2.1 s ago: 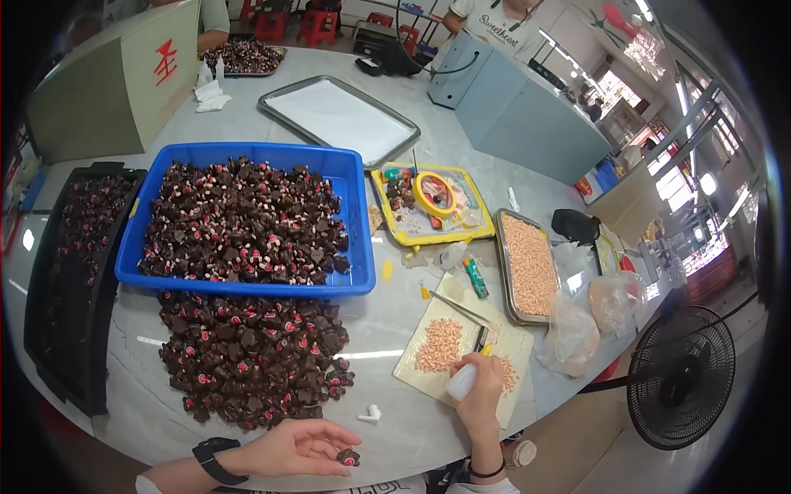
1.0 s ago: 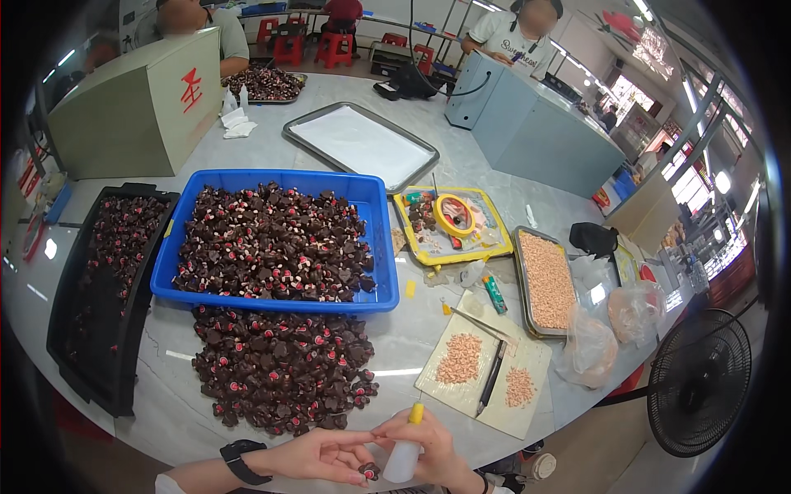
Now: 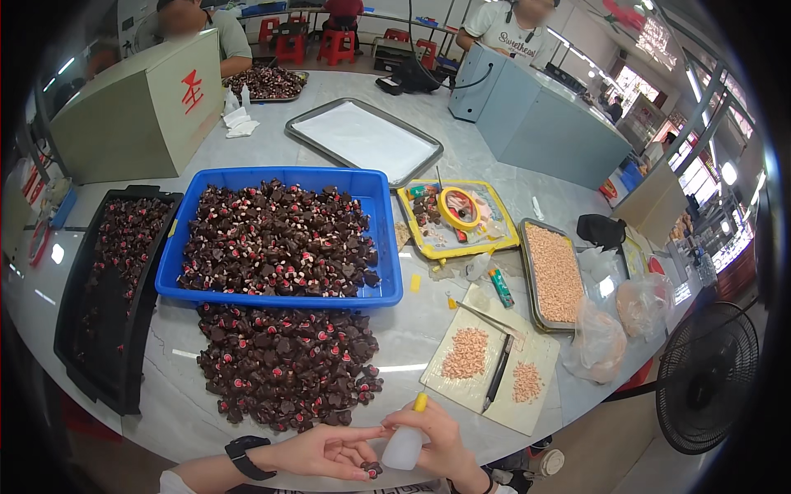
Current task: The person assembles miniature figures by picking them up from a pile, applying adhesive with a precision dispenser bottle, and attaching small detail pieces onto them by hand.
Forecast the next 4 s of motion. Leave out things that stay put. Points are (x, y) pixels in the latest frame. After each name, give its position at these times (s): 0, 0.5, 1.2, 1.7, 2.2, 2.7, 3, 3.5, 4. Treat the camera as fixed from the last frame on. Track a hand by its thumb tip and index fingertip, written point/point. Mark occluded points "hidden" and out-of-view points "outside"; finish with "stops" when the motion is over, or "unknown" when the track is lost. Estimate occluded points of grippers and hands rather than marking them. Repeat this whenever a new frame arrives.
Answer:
glue bottle with yellow needle cap: (405, 442) (407, 444) (415, 427) (420, 445) (402, 450) (397, 452) stops
brown miniature figure with red patch: (372, 468) (369, 460) (369, 443) (369, 431) stops
left hand: (360, 474)/(385, 432) (359, 460)/(386, 429) (360, 461)/(384, 438) (362, 443)/(369, 421) (368, 446)/(365, 424) stops
right hand: (390, 440)/(390, 420) (388, 443)/(390, 422) (396, 454)/(393, 426) (390, 424)/(415, 417) (385, 422)/(398, 422) (379, 433)/(383, 430) (385, 439)/(380, 436) stops

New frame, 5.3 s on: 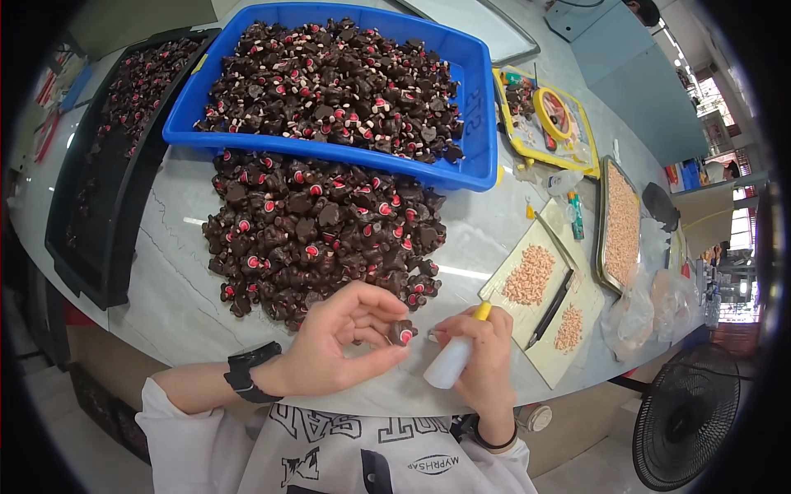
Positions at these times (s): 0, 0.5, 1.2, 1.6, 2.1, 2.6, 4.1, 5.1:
glue bottle with yellow needle cap: (452, 356) (438, 350) (435, 353) (443, 354) (440, 350) (450, 361) (460, 390) (573, 380)
brown miniature figure with red patch: (402, 333) (404, 337) (397, 346) (407, 347) (408, 346) (396, 347) (402, 349) (411, 361)
left hand: (398, 358)/(399, 310) (400, 360)/(401, 313) (401, 358)/(405, 331) (403, 361)/(409, 340) (402, 358)/(415, 343) (395, 358)/(406, 336) (399, 361)/(413, 330) (403, 378)/(423, 343)
right hand: (444, 338)/(457, 326) (436, 349)/(440, 326) (407, 346)/(431, 327) (406, 352)/(435, 333) (414, 338)/(438, 323) (417, 345)/(448, 332) (435, 352)/(469, 359) (565, 355)/(584, 361)

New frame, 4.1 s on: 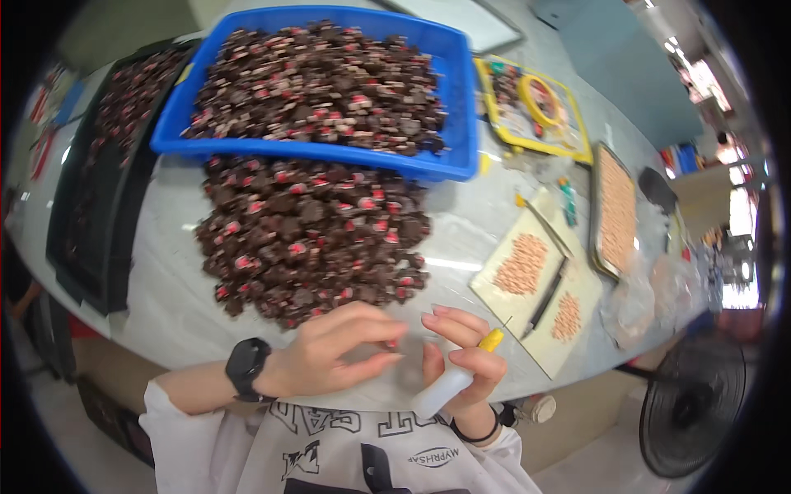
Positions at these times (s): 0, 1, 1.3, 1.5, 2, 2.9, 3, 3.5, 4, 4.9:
glue bottle with yellow needle cap: (450, 383) (571, 369) (456, 384) (458, 379) (457, 375) (459, 389) (464, 392) (460, 398) (445, 404) (535, 393)
brown miniature figure with red patch: (389, 343) (400, 355) (407, 369) (406, 363) (408, 365) (408, 368) (407, 365) (408, 354) (403, 354) hidden
left hand: (388, 356)/(399, 324) (394, 373)/(412, 337) (397, 387)/(424, 347) (398, 381)/(423, 341) (402, 384)/(424, 334) (397, 384)/(421, 347) (395, 383)/(420, 348) (399, 370)/(420, 343) (396, 369)/(419, 338) (188, 249)/(199, 216)
right hand: (424, 345)/(457, 352) (561, 344)/(582, 349) (423, 350)/(453, 354) (421, 346)/(457, 348) (418, 341)/(460, 344) (420, 351)/(463, 358) (421, 354)/(469, 361) (426, 356)/(469, 371) (417, 367)/(448, 382) (521, 382)/(548, 358)

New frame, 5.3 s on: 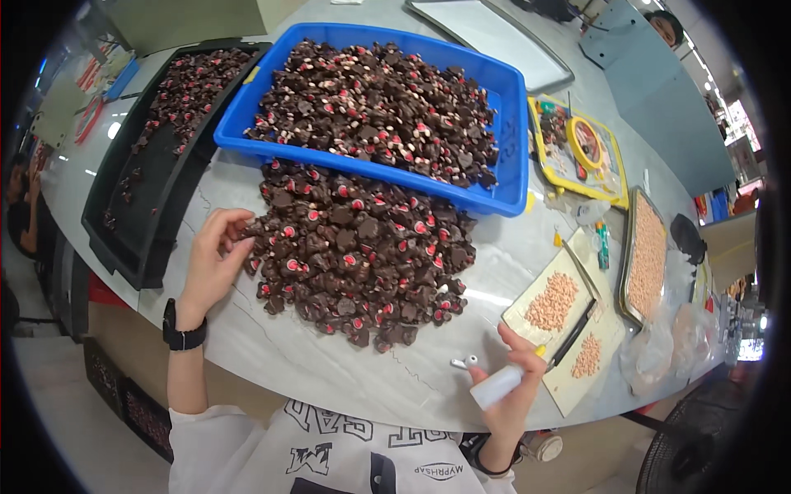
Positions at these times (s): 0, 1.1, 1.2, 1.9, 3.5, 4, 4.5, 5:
glue bottle with yellow needle cap: (501, 384) (471, 392) (465, 388) (460, 394) (487, 392) (500, 386) (469, 438) (517, 438)
brown miniature figure with red patch: (252, 230) (439, 351) (439, 351) (439, 351) (439, 351) (439, 351) (439, 351) (439, 367)
white wireless earbud: (465, 362) (456, 389) (455, 391) (453, 409) hidden hidden hidden hidden
left hand: (248, 242)/(249, 217) (449, 404)/(476, 404) (454, 403)/(476, 401) (443, 406)/(458, 409) unknown
right hand: (470, 370)/(511, 356) (441, 387)/(478, 360) (428, 382)/(468, 355) (432, 388)/(462, 359) (465, 375)/(495, 358) (483, 373)/(508, 356) (453, 408)/(491, 415) (488, 443)/(525, 390)

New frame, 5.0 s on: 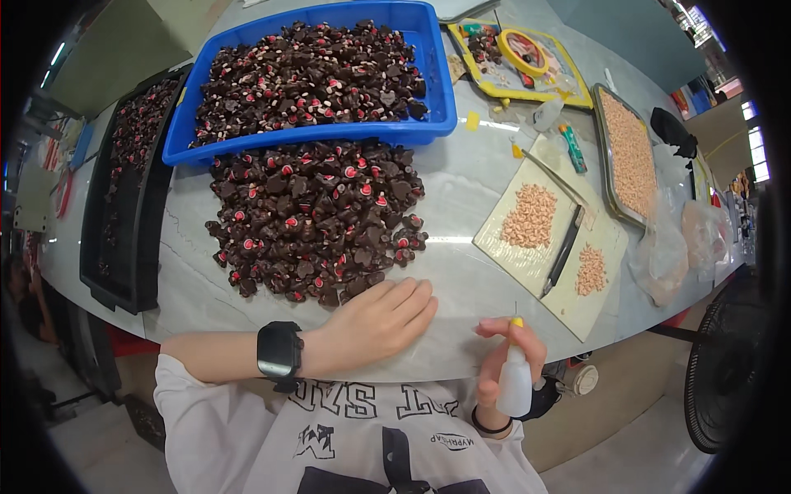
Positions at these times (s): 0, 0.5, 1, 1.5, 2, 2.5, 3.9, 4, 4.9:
glue bottle with yellow needle cap: (515, 377) (514, 364) (488, 359) (479, 359) (483, 362) (485, 362) (572, 276) (578, 265) (476, 335)
brown miniature figure with red patch: (413, 313) (415, 331) (413, 321) (414, 322) (415, 323) (415, 322) (417, 330) stops
left hand: (406, 323)/(426, 300) (404, 351)/(419, 322) (408, 344)/(424, 307) (409, 347)/(419, 310) (408, 347)/(419, 311) (409, 344)/(419, 310) (408, 348)/(423, 317) (408, 346)/(423, 315) (407, 337)/(428, 318)
right hand: (482, 387)/(514, 321) (512, 401)/(498, 322) (505, 385)/(462, 325) (481, 358)/(443, 335) (485, 361)/(445, 335) (495, 361)/(450, 335) (551, 256)/(577, 249) (554, 250)/(581, 239) (427, 338)/(461, 315)

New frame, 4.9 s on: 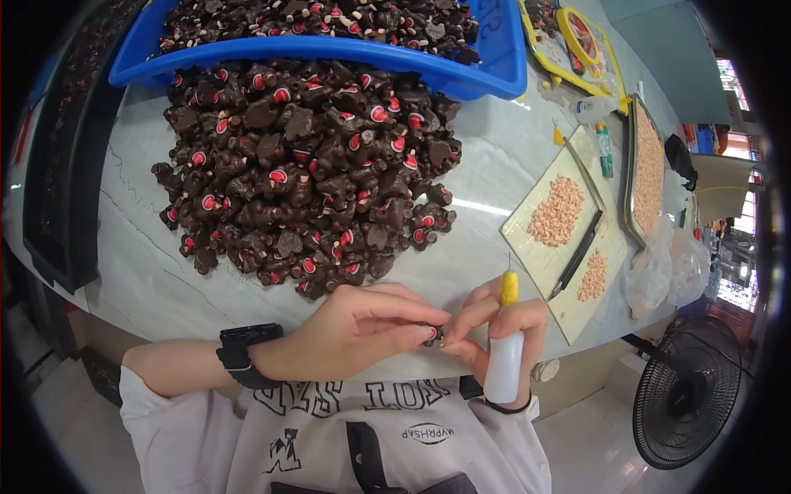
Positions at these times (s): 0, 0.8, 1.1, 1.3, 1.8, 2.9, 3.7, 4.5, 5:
glue bottle with yellow needle cap: (504, 352) (545, 372) (576, 336) (579, 378) (480, 366) (470, 382) (465, 384) (461, 370) (523, 386)
brown miniature figure with red patch: (431, 335) (416, 337) (420, 336) (424, 327) (427, 346) (425, 327) (415, 329) (414, 333) hidden
tiny peach detail piece: hidden hidden hidden hidden (451, 319) (447, 326) (428, 329) hidden hidden
left hand: (416, 340)/(442, 318) (414, 351)/(440, 326) (420, 353)/(440, 323) (415, 350)/(441, 312) (414, 367)/(445, 325) (418, 355)/(438, 314) (413, 355)/(433, 317) (418, 357)/(434, 309) (204, 242)/(218, 196)
right hand: (441, 344)/(492, 328) (489, 379)/(546, 350) (563, 313)/(588, 318) (554, 336)/(592, 345) (445, 325)/(475, 339) (440, 335)/(465, 360) (431, 342)/(456, 359) (431, 342)/(467, 347) (486, 356)/(539, 351)

